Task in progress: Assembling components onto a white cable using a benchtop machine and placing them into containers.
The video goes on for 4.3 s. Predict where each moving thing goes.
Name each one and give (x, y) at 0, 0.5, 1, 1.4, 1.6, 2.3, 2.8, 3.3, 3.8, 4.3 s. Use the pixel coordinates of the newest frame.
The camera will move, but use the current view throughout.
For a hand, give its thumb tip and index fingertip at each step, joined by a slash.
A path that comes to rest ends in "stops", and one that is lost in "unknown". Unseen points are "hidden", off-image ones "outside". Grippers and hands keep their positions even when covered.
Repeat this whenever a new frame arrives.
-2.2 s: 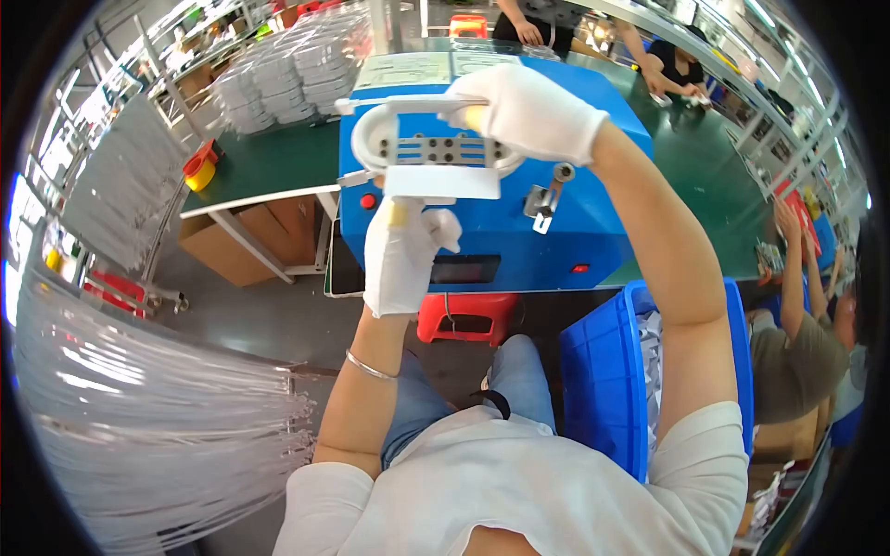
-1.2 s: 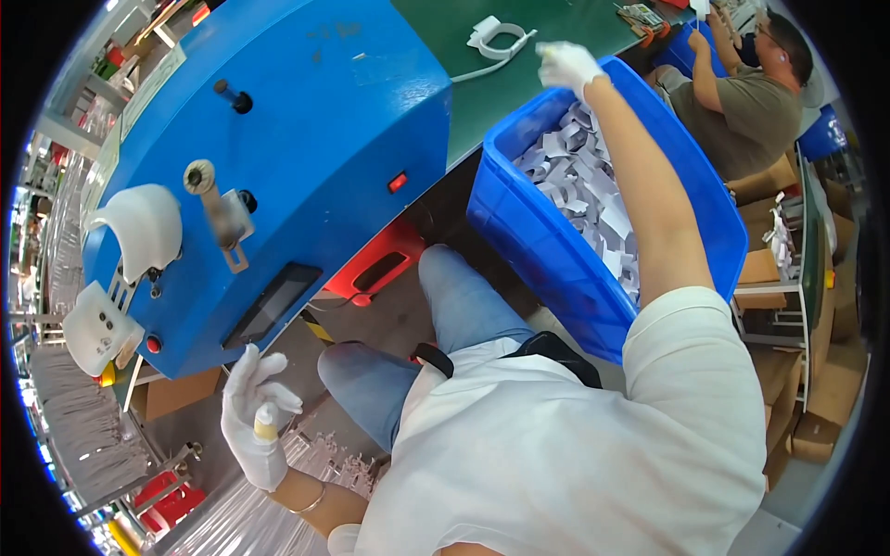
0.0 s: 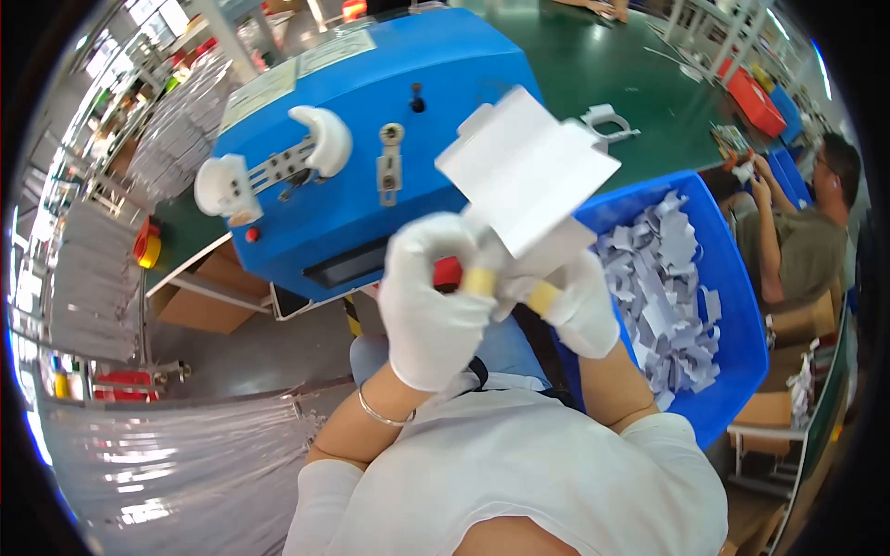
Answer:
white paper sleeve: (526, 181) (268, 174) (271, 160) (280, 154) (265, 163) stops
white cable: hidden hidden hidden hidden hidden (109, 350) (260, 330) (366, 320) (383, 276) (482, 327)
left hand: (484, 257)/(461, 233) (214, 173)/(207, 163) (215, 164)/(215, 158) (286, 204)/(310, 193) (315, 219)/(328, 213) (149, 337)/(174, 328) (430, 364)/(417, 371) (155, 395)/(183, 386) (258, 271)/(288, 269) (229, 200)/(237, 199)
right hand: (510, 280)/(504, 247) (359, 90)/(361, 66) (336, 102)/(332, 96) (287, 106)/(284, 94) (316, 93)/(309, 68) (287, 293)/(278, 247) (257, 353)/(285, 365) (608, 228)/(570, 231) (453, 279)/(448, 278) (529, 165)/(529, 171)

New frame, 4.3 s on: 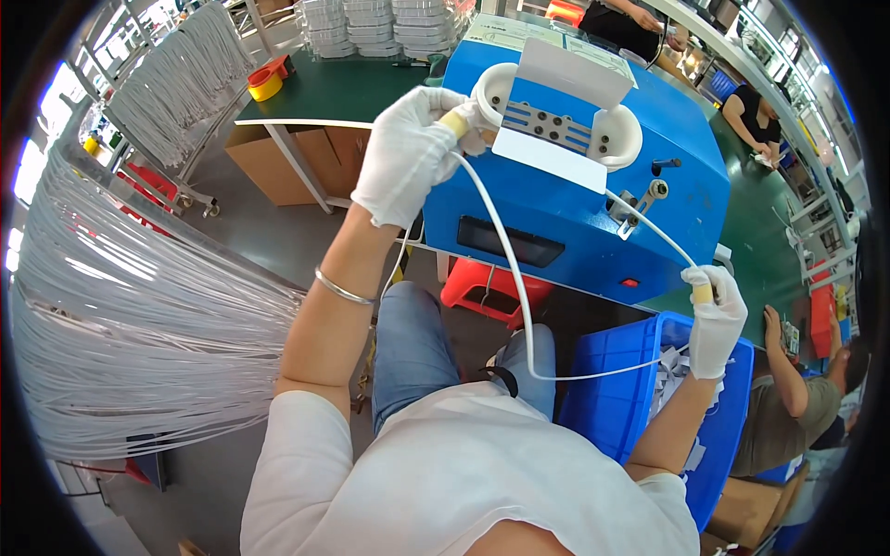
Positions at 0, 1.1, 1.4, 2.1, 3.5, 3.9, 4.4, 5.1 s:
white cable: (612, 371) (639, 381) (665, 375) (637, 326) (598, 109) (536, 118) (548, 126) (555, 126)
left hand: (471, 106)/(470, 111) (393, 267)/(401, 252) (483, 358)/(499, 345) (465, 358)/(474, 345) (572, 56)/(589, 63) (473, 51)/(491, 56) (534, 81)/(540, 74) (536, 82)/(546, 52)
right hand: (696, 273)/(691, 275) (758, 232)/(753, 236) (760, 259)/(754, 266) (695, 233)/(687, 243) (599, 36)/(597, 26) (606, 105)/(599, 85) (594, 71)/(577, 77) (585, 75)/(578, 67)

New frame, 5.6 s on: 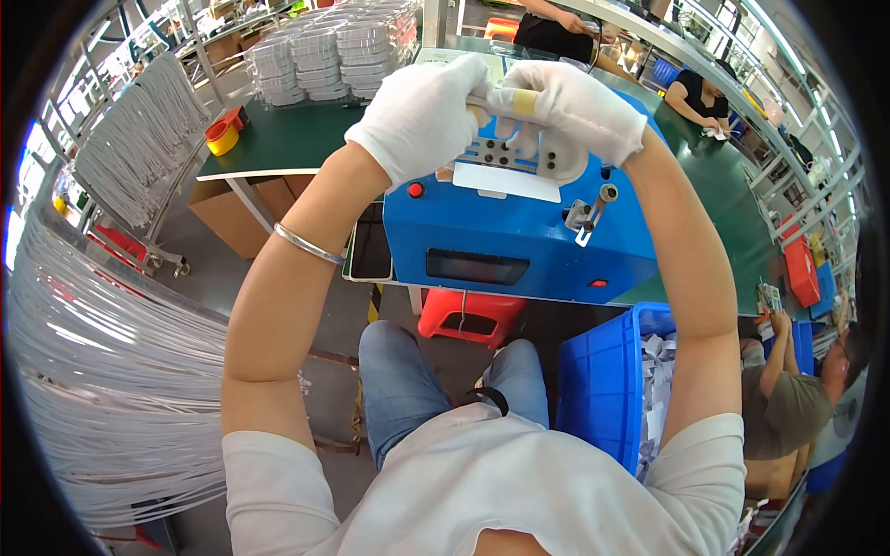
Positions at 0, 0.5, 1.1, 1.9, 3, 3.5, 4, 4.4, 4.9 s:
white paper sleeve: (508, 146) (497, 147) (467, 155) (689, 260) stops
white cable: (508, 150) (495, 150) (461, 146) (688, 264) stops
white paper sleeve: hidden hidden hidden hidden (571, 178) (509, 128) (510, 131) (530, 126) (509, 137)
left hand: (477, 110)/(479, 95) (421, 144)/(428, 106) (501, 239)/(500, 163) (479, 296)/(463, 256) (498, 142)/(518, 110) (440, 118)/(458, 92) (439, 99)/(449, 100) (454, 106)/(476, 84) (426, 116)/(418, 77)
right hand: (496, 101)/(503, 106) (537, 105)/(505, 107) (543, 116)/(515, 108) (670, 322)/(671, 317) (647, 214)/(631, 207) (585, 139)/(574, 123) (585, 138)/(573, 129) (589, 133)/(577, 120) (579, 137)/(572, 121)

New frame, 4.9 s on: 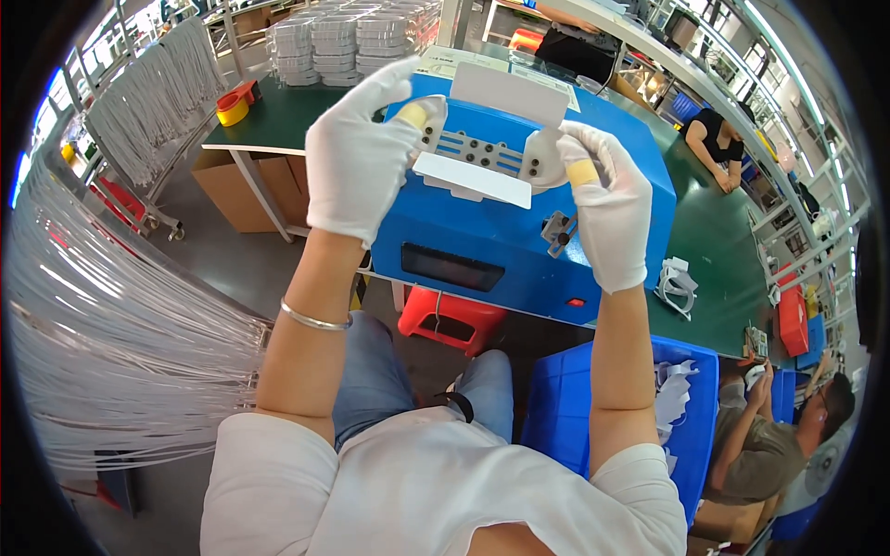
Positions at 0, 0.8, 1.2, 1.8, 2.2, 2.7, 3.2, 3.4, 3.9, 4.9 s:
white cable: hidden hidden hidden (115, 199) (159, 214) (312, 352) (453, 321) (508, 264) (550, 275) (554, 387)
left hand: (410, 106)/(409, 67) (462, 185)/(478, 188) (177, 185)/(159, 176) (99, 185)/(97, 195) (212, 282)/(228, 262) (519, 405)/(510, 400) (189, 280)/(217, 302) (197, 279)/(220, 297) (380, 170)/(380, 178) (414, 146)/(404, 144)
right hand: (564, 143)/(560, 127) (513, 93)/(514, 101) (606, 174)/(602, 143) (566, 214)/(555, 189) (451, 241)/(438, 188) (310, 380)/(298, 362) (635, 342)/(606, 328) (650, 331)/(647, 315) (598, 306)/(589, 310) (667, 215)/(665, 219)

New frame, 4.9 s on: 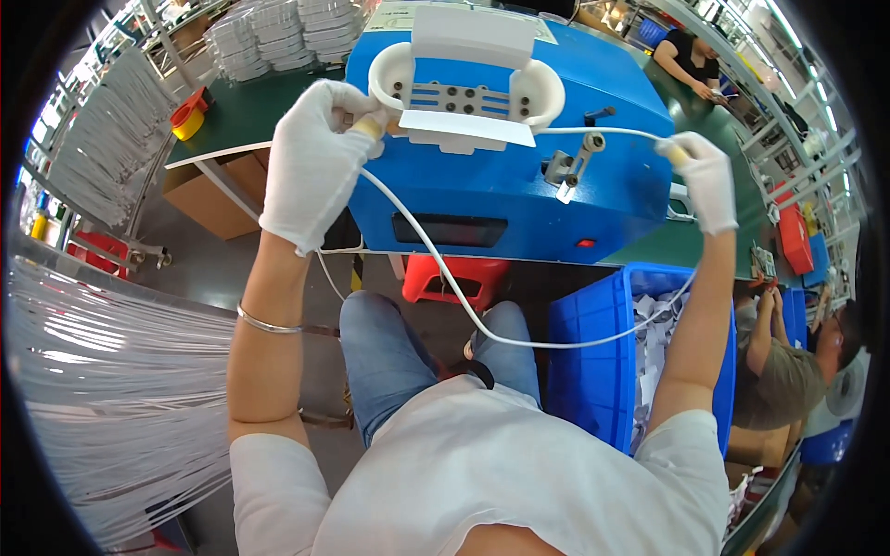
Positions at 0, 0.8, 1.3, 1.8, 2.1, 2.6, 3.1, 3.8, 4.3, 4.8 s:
white cable: (584, 343) (630, 334) (648, 315) (619, 274) (606, 150) (505, 137) (491, 84) (459, 102) (478, 102) (483, 102)
left hand: (385, 110)/(373, 109) (340, 309)/(354, 298) (490, 364)/(496, 348) (452, 358)/(457, 342) (488, 354)/(499, 343) (485, 309)/(500, 277) (489, 6)/(520, 17) (409, 52)/(418, 42) (424, 40)/(435, 7) (429, 62)/(443, 35)
right hand: (670, 144)/(667, 148) (708, 193)/(704, 203) (694, 206)/(688, 218) (665, 180)/(655, 191) (662, 180)/(651, 195) (637, 155)/(632, 156) (512, 3)/outside (521, 83)/(509, 56) (486, 31)/(472, 38) (505, 49)/(481, 35)

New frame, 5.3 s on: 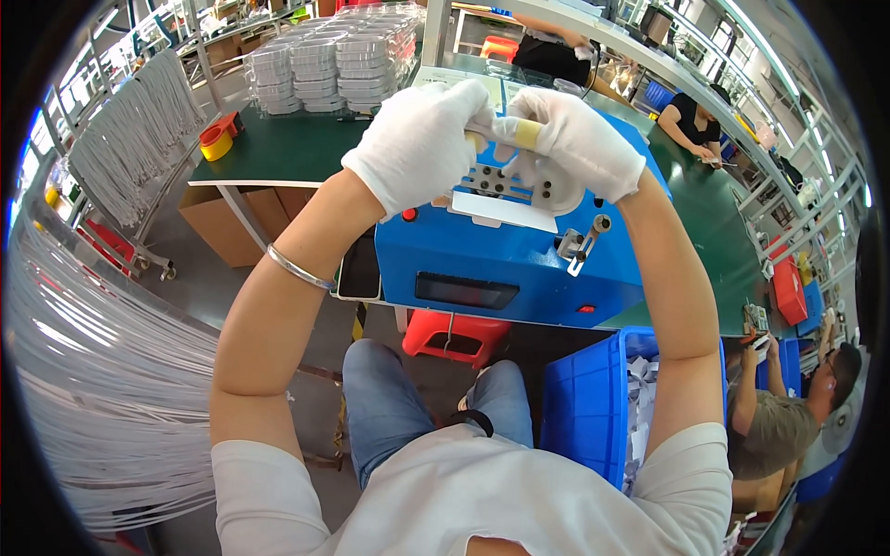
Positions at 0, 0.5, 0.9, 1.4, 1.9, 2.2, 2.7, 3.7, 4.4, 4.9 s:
white paper sleeve: (506, 170) (500, 172) (498, 174) (692, 229) (718, 296) stops
white cable: (506, 174) (497, 174) (495, 167) (699, 235) (715, 297) stops
white paper sleeve: hidden hidden hidden hidden hidden (643, 435) (665, 347) (495, 158) (509, 170) (507, 171)
left hand: (473, 135)/(477, 122) (424, 169)/(424, 121) (485, 220)/(502, 203) (421, 373)/(421, 326) (431, 372)/(428, 358) (434, 371)/(430, 355) (566, 337)/(563, 343) (436, 128)/(445, 111) (411, 188)/(410, 171) (84, 277)/(82, 278)
right hand: (495, 129)/(511, 139) (544, 134)/(510, 134) (537, 160)/(518, 145) (710, 253)/(699, 255) (664, 373)/(661, 375) (645, 432)/(651, 434) (688, 360)/(684, 353) (580, 179)/(576, 145) (566, 132)/(563, 119) (494, 364)/(490, 358)

